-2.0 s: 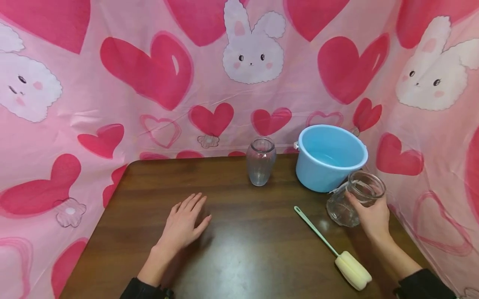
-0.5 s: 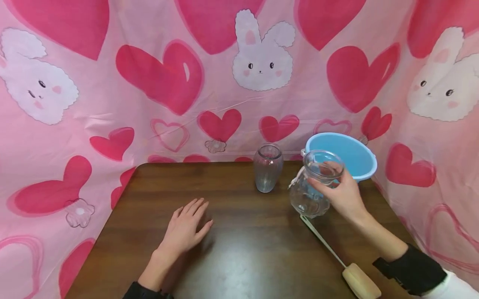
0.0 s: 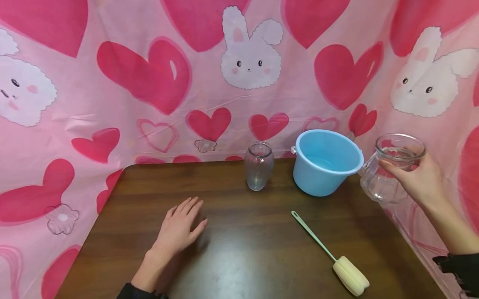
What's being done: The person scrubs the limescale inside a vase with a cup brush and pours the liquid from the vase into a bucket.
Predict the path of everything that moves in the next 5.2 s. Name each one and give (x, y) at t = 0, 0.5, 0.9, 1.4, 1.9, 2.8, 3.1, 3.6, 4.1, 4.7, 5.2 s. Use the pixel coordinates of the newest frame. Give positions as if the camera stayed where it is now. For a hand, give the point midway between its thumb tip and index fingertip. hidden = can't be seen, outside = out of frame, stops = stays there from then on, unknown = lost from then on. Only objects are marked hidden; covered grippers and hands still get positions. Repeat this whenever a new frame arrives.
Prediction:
clear glass vase with ribbon: (391, 169) (395, 142) (384, 130) (382, 132) (381, 145) (305, 199) (252, 196) (222, 172) stops
left hand: (200, 214) (199, 215) (195, 216) (196, 219) (198, 218) (198, 219) (197, 220) (193, 220) (193, 221) (197, 214) (201, 210)
right hand: (391, 153) (391, 128) (372, 130) (361, 149) (364, 146) (303, 187) (248, 187) (217, 162) (218, 160) (230, 182) (272, 199)

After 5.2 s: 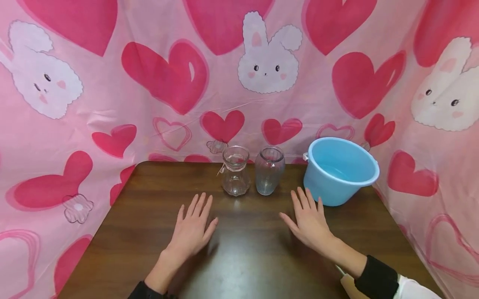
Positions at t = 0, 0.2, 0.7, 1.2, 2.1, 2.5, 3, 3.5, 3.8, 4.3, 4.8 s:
gray ribbed glass vase: (269, 171) (269, 171) (269, 171) (269, 171) (271, 178) (262, 195) (249, 218) stops
left hand: (210, 210) (213, 210) (235, 201) (262, 169) (271, 166) (262, 181) (250, 207) (250, 213) (230, 204) (206, 200) (205, 211)
right hand: (282, 205) (287, 209) (291, 212) (293, 213) (295, 214) (294, 212) (291, 214) (287, 215) (288, 214) (293, 210) (305, 218)

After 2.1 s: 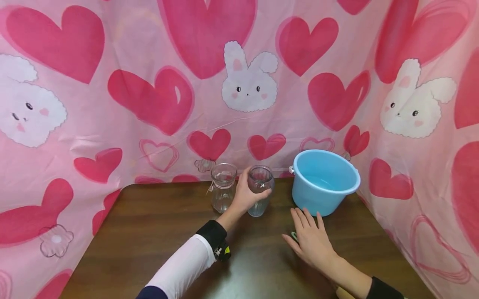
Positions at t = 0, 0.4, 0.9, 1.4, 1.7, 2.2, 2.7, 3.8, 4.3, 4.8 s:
gray ribbed glass vase: (259, 191) (251, 208) (240, 233) stops
green-handled sponge cup brush: (340, 291) (340, 291) (340, 291) (340, 291) (340, 291) (340, 291) (340, 291) (299, 228) (281, 170) (254, 188)
left hand: (258, 179) (250, 194) (240, 221) (240, 227) (220, 219) (195, 217) (195, 229) (194, 231) unknown
right hand: (285, 225) (284, 223) (281, 226) (277, 226) (278, 226) (283, 221) (294, 229) (289, 207) (284, 152) (253, 173)

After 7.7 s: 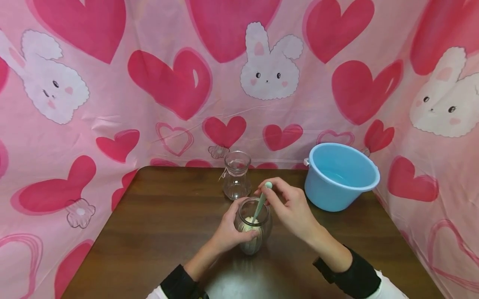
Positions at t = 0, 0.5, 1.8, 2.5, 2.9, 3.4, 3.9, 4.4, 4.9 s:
green-handled sponge cup brush: (257, 213) (259, 208) (258, 208) (262, 202) (258, 210) (257, 209) (255, 218) (262, 208) (264, 203)
right hand: (259, 191) (268, 183) (270, 180) (270, 172) (259, 181) (255, 179) (250, 194) (257, 180) (257, 176)

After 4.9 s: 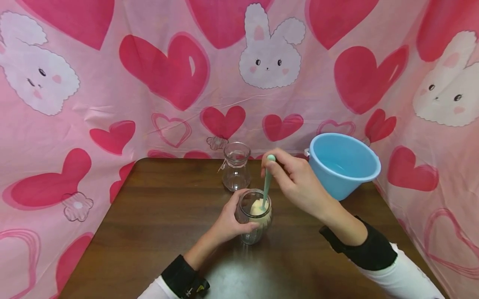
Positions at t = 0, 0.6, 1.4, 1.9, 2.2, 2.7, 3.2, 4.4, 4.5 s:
green-handled sponge cup brush: (265, 198) (261, 202) (263, 194) (259, 198) (258, 199) (260, 195) (263, 193) (275, 185) (269, 190)
right hand: (258, 170) (258, 182) (265, 177) (259, 183) (259, 184) (268, 176) (279, 168) (298, 152) (293, 154)

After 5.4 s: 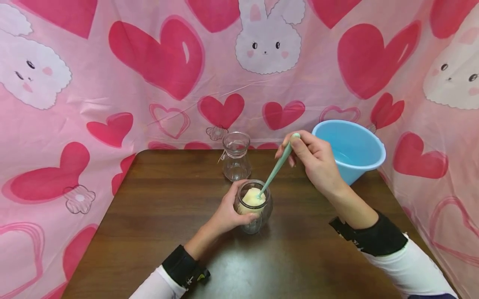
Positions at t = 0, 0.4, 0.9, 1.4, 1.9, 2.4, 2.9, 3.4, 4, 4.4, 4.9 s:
green-handled sponge cup brush: (268, 182) (264, 190) (260, 195) (265, 188) (262, 188) (259, 186) (256, 193) (255, 201) (256, 201) (255, 192) (258, 186)
right hand: (281, 146) (268, 153) (250, 170) (253, 169) (253, 177) (256, 174) (250, 182) (248, 189) (248, 188) (254, 168) (263, 162)

